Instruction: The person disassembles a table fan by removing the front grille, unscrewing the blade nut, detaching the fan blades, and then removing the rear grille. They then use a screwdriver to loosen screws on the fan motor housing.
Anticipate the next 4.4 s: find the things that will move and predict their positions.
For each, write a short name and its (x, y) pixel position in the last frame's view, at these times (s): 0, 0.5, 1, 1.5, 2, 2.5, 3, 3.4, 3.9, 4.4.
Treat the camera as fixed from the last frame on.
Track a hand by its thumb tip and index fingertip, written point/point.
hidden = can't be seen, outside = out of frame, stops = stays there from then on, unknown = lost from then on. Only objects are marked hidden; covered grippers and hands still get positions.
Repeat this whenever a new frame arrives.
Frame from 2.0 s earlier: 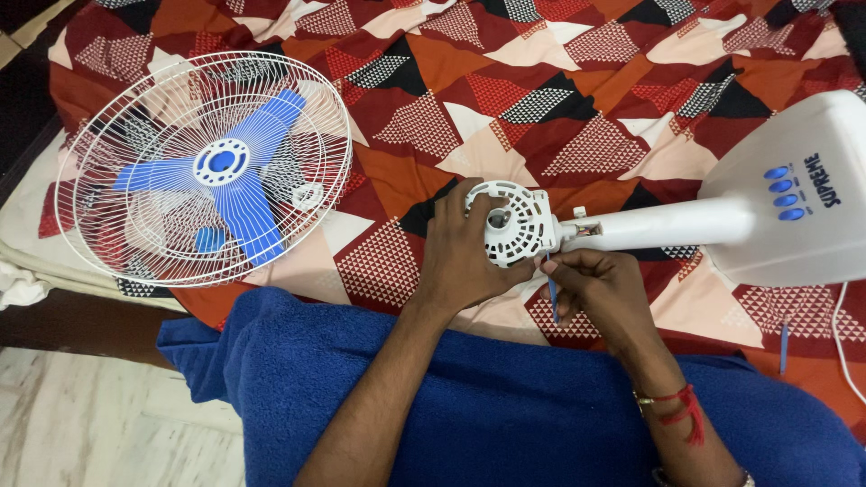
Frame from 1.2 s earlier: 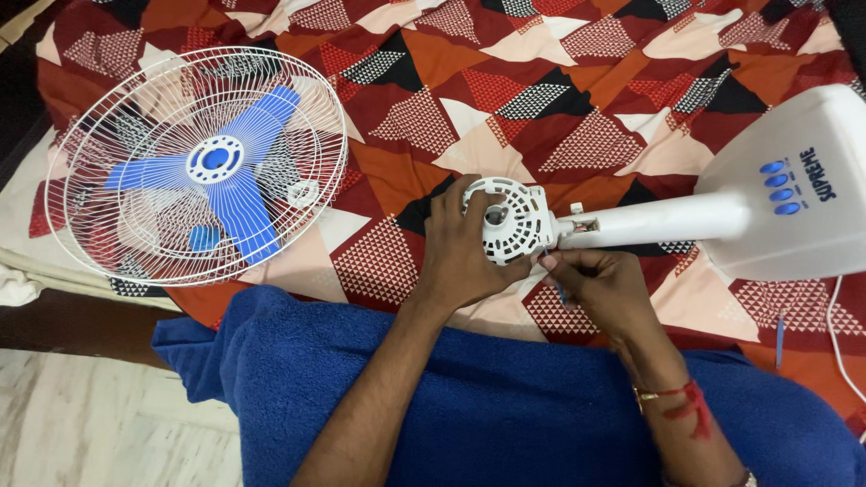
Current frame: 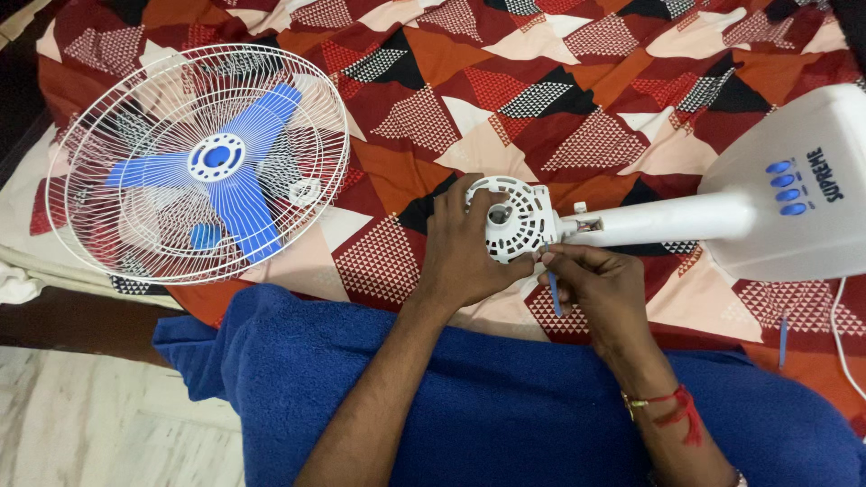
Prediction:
small blue screwdriver: (553, 288) (556, 288) (555, 290) (564, 292) (549, 289) (557, 290) (562, 284) (540, 254) (517, 243) (453, 209)
left hand: (530, 264)/(500, 196) (529, 263)/(500, 197) (530, 262)/(500, 195) (528, 265)/(499, 198) (529, 265)/(501, 196) (522, 269)/(499, 199) (499, 266)/(492, 175) (498, 263)/(448, 212) (510, 273)/(512, 237) (451, 222)/(445, 224)
right hand: (551, 256)/(544, 252) (555, 256)/(547, 252) (554, 259)/(546, 252) (553, 258)/(550, 254) (543, 254)/(544, 251) (548, 257)/(585, 253) (556, 245)/(583, 257) (558, 237)/(570, 213) (542, 240)/(538, 236) (514, 269)/(512, 227)

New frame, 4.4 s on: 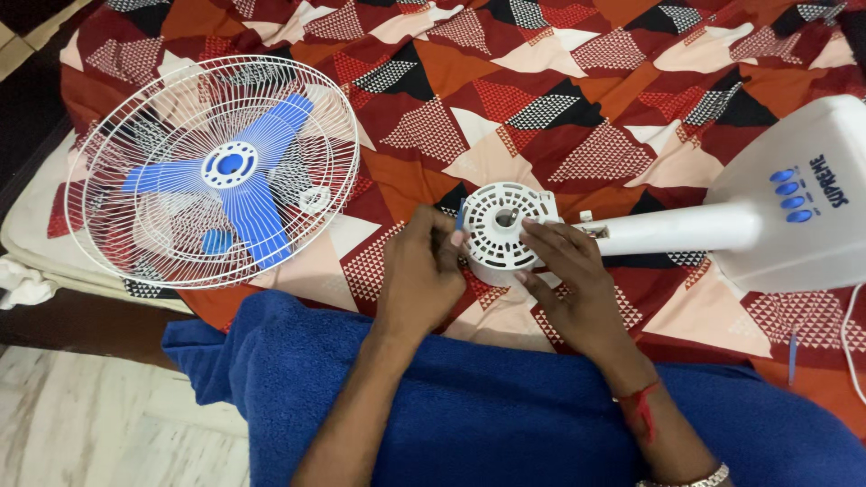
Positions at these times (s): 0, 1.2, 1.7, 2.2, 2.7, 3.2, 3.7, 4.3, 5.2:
small blue screwdriver: (460, 221) (461, 287) (466, 278) (460, 271) (472, 274) (462, 266) (491, 285) (456, 257) (445, 231)
left hand: (458, 233)/(452, 235) (461, 284)/(465, 278) (463, 279)/(467, 274) (462, 272)/(463, 264) (479, 273)/(481, 269) (455, 269)/(458, 262) (489, 288)/(486, 283) (445, 258)/(454, 247) (462, 236)/(450, 218)
right hand: (520, 281)/(519, 239) (528, 282)/(523, 242) (527, 284)/(523, 242) (531, 282)/(521, 247) (530, 284)/(518, 249) stops

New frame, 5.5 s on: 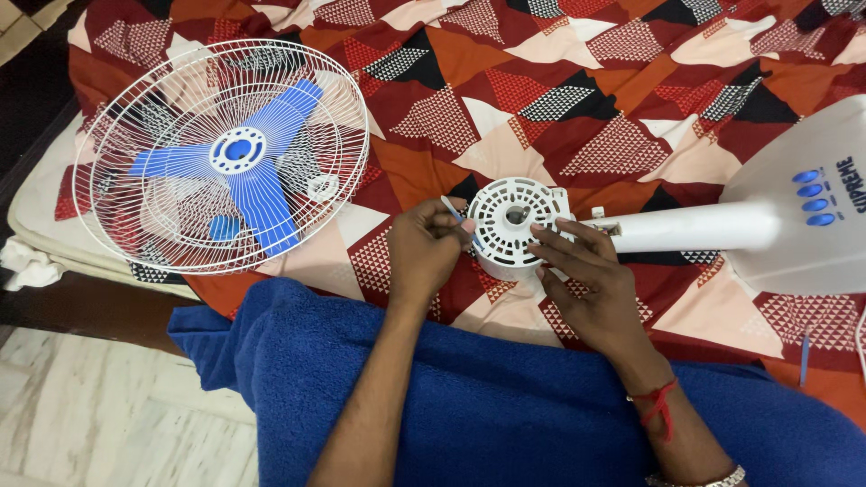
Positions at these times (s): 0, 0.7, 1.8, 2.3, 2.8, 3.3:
small blue screwdriver: (457, 219) (453, 223) (456, 224) (438, 233) (454, 279) (455, 280)
left hand: (473, 224)/(465, 205) (462, 227)/(459, 214) (463, 225)/(458, 225) (449, 231)/(443, 233) (458, 273)/(470, 273) (458, 272)/(471, 270)

